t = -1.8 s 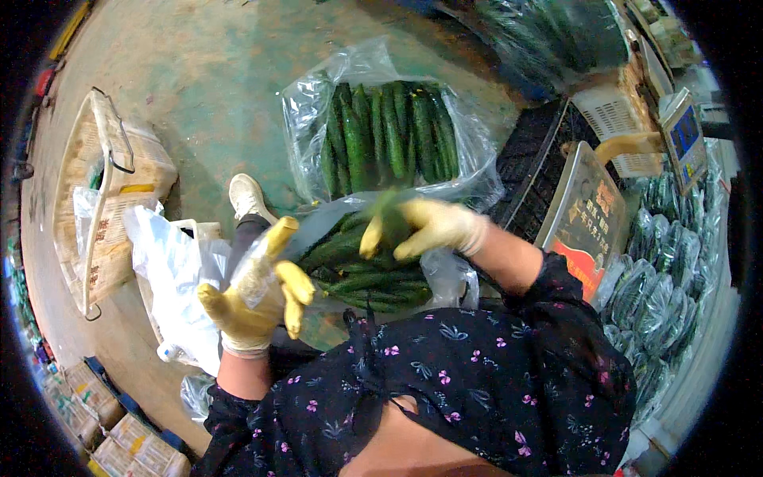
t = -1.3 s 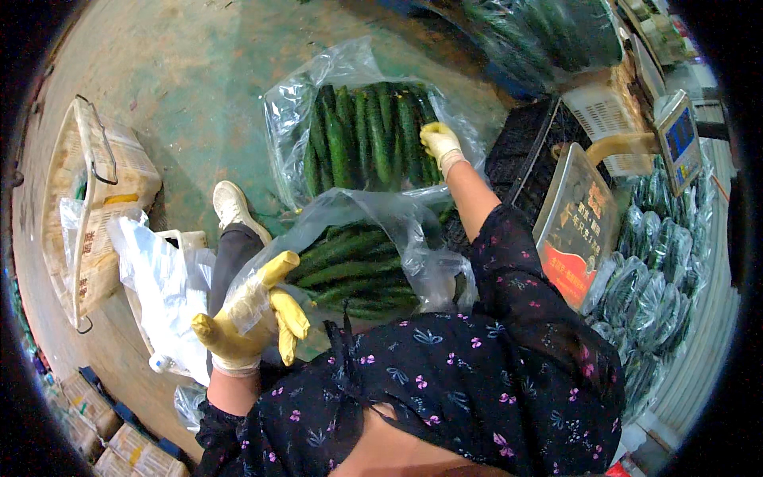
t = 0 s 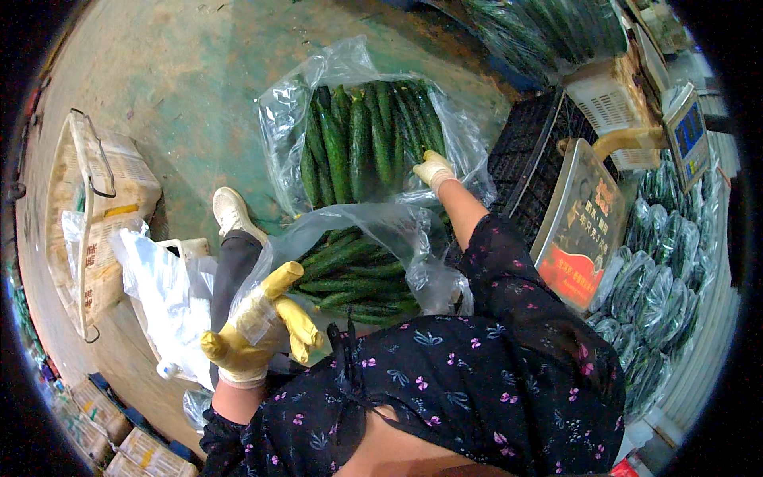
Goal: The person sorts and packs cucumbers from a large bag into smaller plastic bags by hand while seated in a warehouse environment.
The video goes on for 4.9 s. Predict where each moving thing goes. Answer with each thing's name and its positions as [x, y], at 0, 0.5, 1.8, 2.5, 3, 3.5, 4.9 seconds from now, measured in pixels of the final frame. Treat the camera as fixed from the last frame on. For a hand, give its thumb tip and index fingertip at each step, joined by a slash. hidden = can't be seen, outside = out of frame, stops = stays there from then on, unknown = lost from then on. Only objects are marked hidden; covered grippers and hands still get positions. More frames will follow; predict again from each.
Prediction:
small clear plastic bag of cucumbers: [358, 267] [349, 265] [346, 267] [344, 269] [346, 303] [314, 336] [334, 276]
dark green cucumber: hidden hidden hidden [421, 131] [424, 140] [357, 236] hidden
left hand: [195, 343]/[296, 269] [190, 350]/[296, 270] [183, 352]/[294, 274] [186, 354]/[294, 276] [193, 346]/[280, 259] [167, 341]/[240, 252] [203, 377]/[309, 301]
right hand: [417, 165]/[425, 158] [399, 170]/[415, 163] [410, 158]/[429, 146] [396, 155]/[421, 148] [431, 153]/[412, 157] [381, 285]/[358, 239] [457, 137]/[473, 117]

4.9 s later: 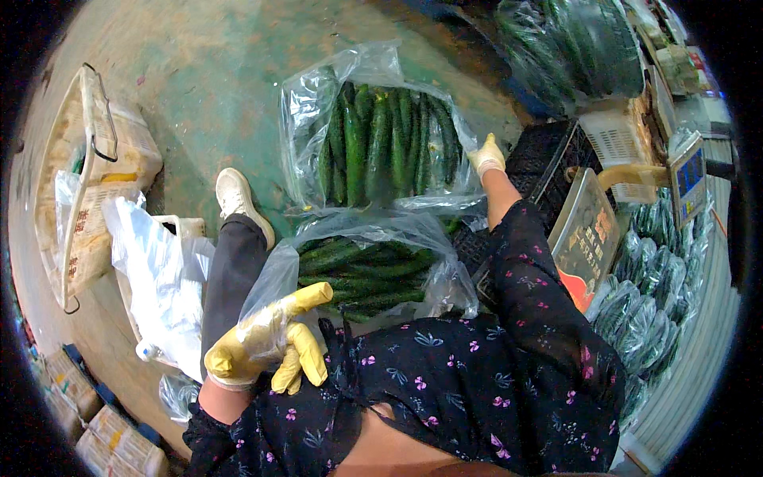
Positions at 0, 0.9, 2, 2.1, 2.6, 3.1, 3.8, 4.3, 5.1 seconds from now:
small clear plastic bag of cucumbers: [364, 270] [355, 290] [378, 277] [375, 273] [371, 272] [373, 288] [373, 325] [380, 345] [377, 270]
slender green cucumber: hidden hidden [421, 142] [421, 142] [421, 148] [418, 147] [439, 170] [423, 142] hidden
left hand: [213, 368]/[326, 293] [227, 367]/[332, 285] [242, 350]/[343, 272] [238, 347]/[338, 272] [236, 352]/[341, 276] [234, 345]/[332, 269] [274, 286]/[335, 262] [309, 359]/[342, 327] [243, 341]/[301, 326]
right hand: [469, 150]/[487, 134] [499, 136]/[499, 121] [428, 186]/[427, 179] [416, 182]/[420, 176] [421, 156]/[424, 162] [425, 157]/[418, 165] [448, 166]/[434, 175] [423, 174]/[432, 141] [480, 212]/[474, 191]

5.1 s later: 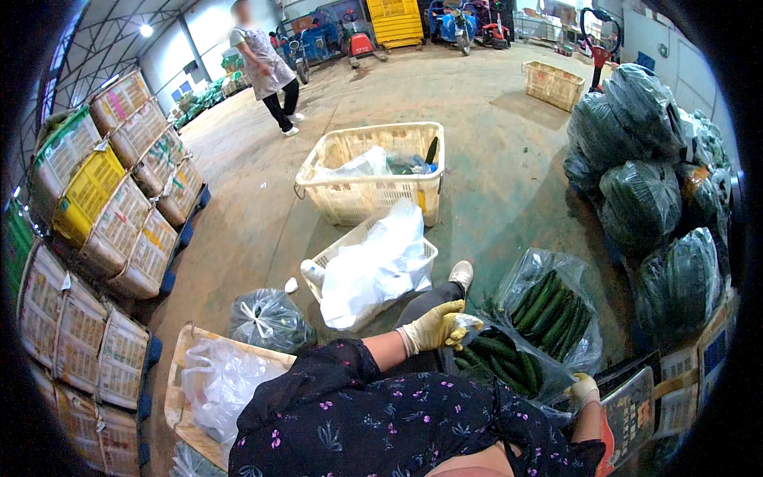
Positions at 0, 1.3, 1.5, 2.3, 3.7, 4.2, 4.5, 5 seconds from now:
left hand: [463, 300]/[482, 326] [457, 330]/[465, 338] [458, 353]/[454, 366] [464, 323]/[473, 341] [481, 342]/[485, 359] [493, 332]/[495, 358] [494, 303]/[497, 326] [497, 303]/[496, 325]
right hand: [569, 390]/[573, 377] [551, 383]/[556, 373] [542, 397]/[558, 377] [571, 386]/[567, 376] [566, 375]/[557, 363] [572, 376]/[558, 364] [580, 361]/[563, 354] [574, 365]/[560, 360]

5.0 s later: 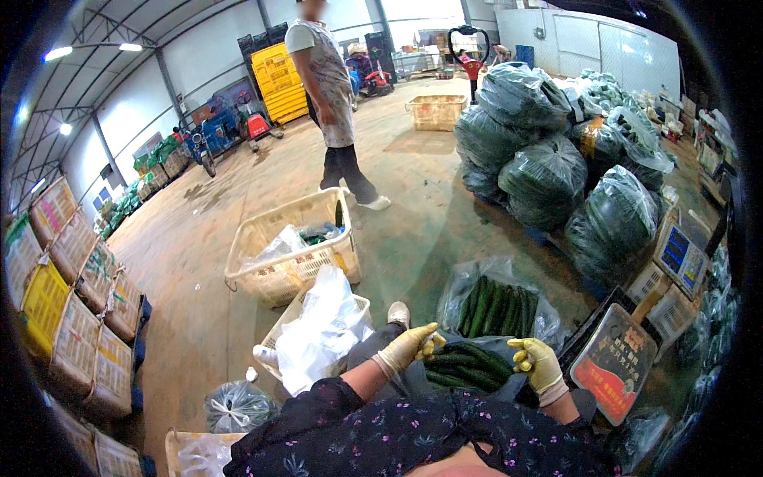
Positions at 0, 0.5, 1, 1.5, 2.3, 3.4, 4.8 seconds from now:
small clear plastic bag of cucumbers: [467, 365] [461, 366] [471, 361] [462, 365] [462, 367] [450, 371] [457, 368]
left hand: [434, 322]/[442, 341] [430, 331]/[442, 344] [431, 303]/[441, 320] [421, 328]/[434, 340] [420, 349]/[430, 357] [360, 333]/[383, 342] [432, 332]/[453, 347]
right hand: [529, 340]/[515, 342] [509, 349]/[501, 340] [538, 323]/[523, 326] [507, 351]/[502, 341] [501, 375]/[511, 341] [504, 375]/[500, 362] [485, 378]/[476, 372]

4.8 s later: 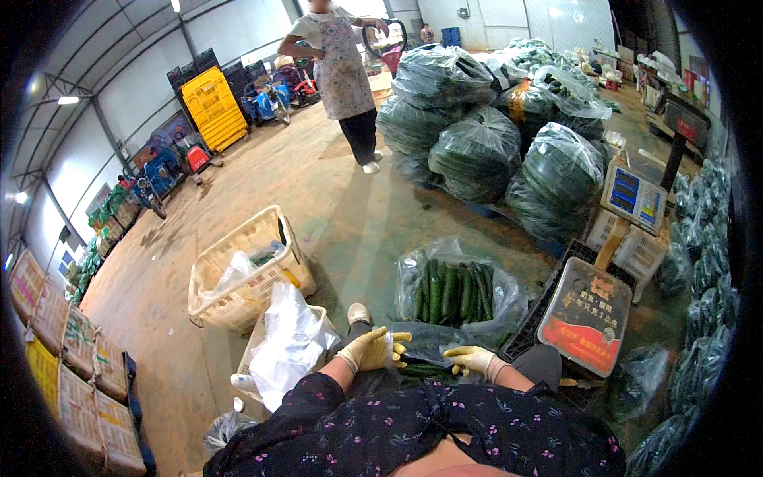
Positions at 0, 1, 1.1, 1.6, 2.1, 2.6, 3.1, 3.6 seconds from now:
left hand: [382, 328]/[409, 337] [359, 327]/[391, 339] [359, 327]/[392, 339] [339, 331]/[370, 342] [337, 332]/[368, 341] [348, 327]/[378, 337] stops

